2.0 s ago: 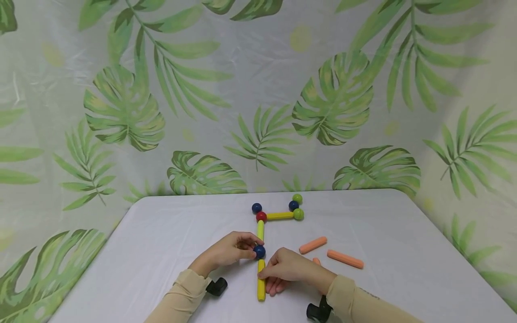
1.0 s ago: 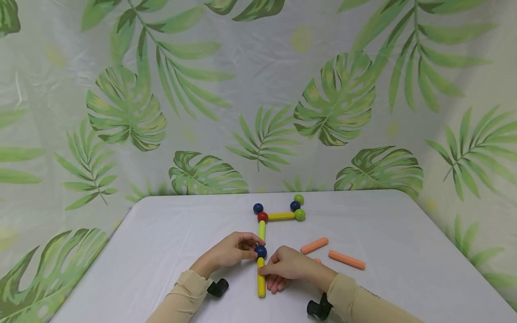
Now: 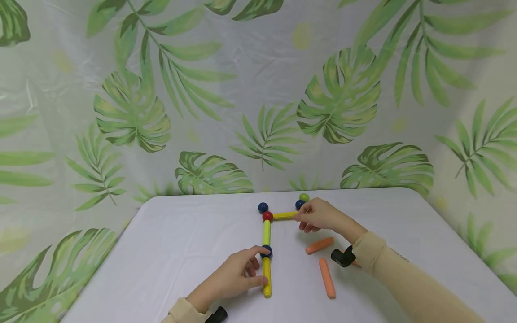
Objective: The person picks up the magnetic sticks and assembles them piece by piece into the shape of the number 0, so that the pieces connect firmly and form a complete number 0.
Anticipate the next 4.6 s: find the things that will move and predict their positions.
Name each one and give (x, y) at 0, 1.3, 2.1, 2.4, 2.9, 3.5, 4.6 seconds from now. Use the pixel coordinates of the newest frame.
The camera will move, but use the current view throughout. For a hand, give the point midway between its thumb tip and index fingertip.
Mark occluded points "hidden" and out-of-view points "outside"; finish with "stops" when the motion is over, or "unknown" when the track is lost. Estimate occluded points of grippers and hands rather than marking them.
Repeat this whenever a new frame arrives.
dark blue magnetic ball: (300, 205) (299, 205) (299, 204) (298, 201) (296, 206) (292, 232) (278, 299)
left hand: (273, 264) (271, 261) (271, 261) (271, 261) (269, 248) (273, 247) unknown
right hand: (298, 220) (301, 200) (301, 202) (300, 198) (298, 204) (293, 230) (280, 297)

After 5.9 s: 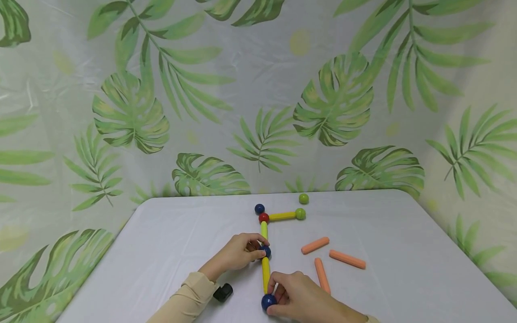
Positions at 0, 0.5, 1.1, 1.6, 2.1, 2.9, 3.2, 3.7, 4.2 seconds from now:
dark blue magnetic ball: (269, 303) (268, 303) (268, 302) (268, 302) (267, 303) (265, 303) (263, 300) stops
orange magnetic stick: (322, 275) (322, 275) (322, 275) (322, 275) (323, 274) (311, 274) (308, 274) (301, 283) (296, 290)
left hand: (271, 249) (270, 250) (270, 253) (276, 291) (278, 302) (273, 303) (270, 299) (267, 294) (266, 293)
right hand: (272, 302) (270, 302) (281, 290) (318, 274) (325, 285) (326, 282) (323, 281) (316, 288) (312, 294)

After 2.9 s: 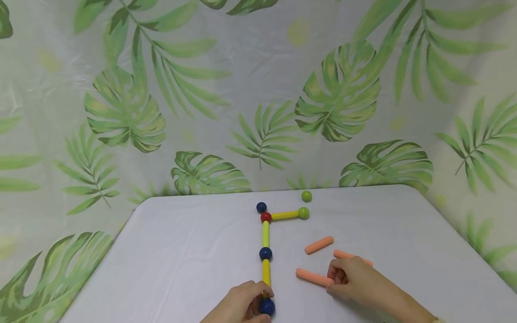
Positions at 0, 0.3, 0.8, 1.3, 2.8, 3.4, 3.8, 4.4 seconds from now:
orange magnetic stick: (315, 278) (311, 278) (304, 288) (299, 296) (293, 300) (292, 303) stops
left hand: (275, 307) (272, 303) (269, 298) (268, 297) (269, 300) stops
right hand: (331, 286) (328, 284) (320, 292) (316, 298) (311, 301) (310, 302) (310, 300) (294, 245)

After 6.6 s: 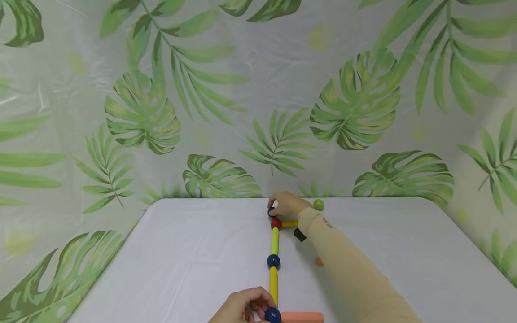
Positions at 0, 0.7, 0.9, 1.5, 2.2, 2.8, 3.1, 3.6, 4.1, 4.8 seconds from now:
dark blue magnetic ball: (272, 213) (291, 213) (298, 219) (318, 258) (336, 297) (335, 310) (334, 312) (333, 317) stops
left hand: (277, 312) (277, 312) (278, 312) (278, 314) (277, 314) (278, 313) (279, 312) (278, 313) (280, 313) (303, 315)
right hand: (273, 211) (291, 212) (297, 217) (318, 258) (337, 296) (338, 308) (336, 309) (335, 314) (349, 288) (372, 272)

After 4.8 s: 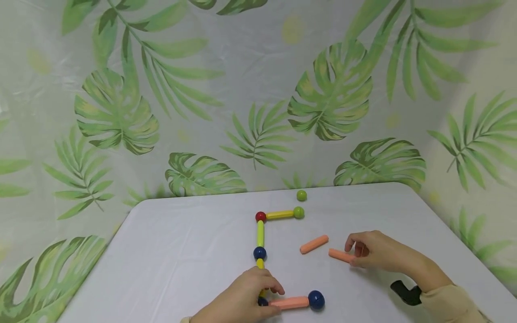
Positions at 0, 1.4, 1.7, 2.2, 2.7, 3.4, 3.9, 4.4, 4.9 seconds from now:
orange magnetic stick: (289, 303) (290, 304) (289, 305) (290, 304) (291, 306) (290, 306) (290, 305) (291, 306) (301, 304)
orange magnetic stick: (347, 257) (334, 263) (327, 265) (319, 269) (316, 274) stops
left hand: (286, 303) (288, 304) (288, 304) (289, 305) (289, 306) (289, 306) (289, 306) (290, 305) (303, 301)
right hand: (350, 257) (337, 266) (330, 268) (323, 272) (320, 278) (317, 279) (318, 278) (326, 257) (326, 238)

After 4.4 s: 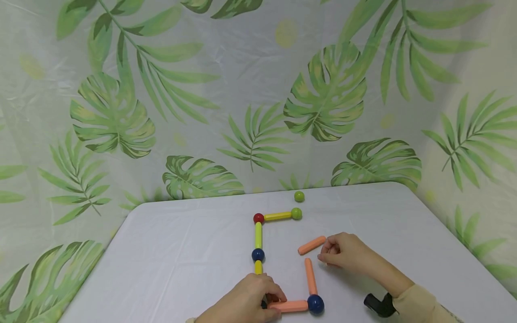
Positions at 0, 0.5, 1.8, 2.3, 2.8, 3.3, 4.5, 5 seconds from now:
orange magnetic stick: (288, 307) (299, 305) (299, 305) (299, 305) (299, 305) hidden hidden hidden
orange magnetic stick: (312, 245) (312, 245) (333, 231) (340, 232) (333, 231) stops
left hand: (288, 306) (301, 302) (322, 304) stops
right hand: (323, 257) (323, 238) (340, 232) (347, 234) (326, 208) (305, 194) (302, 196) (308, 201)

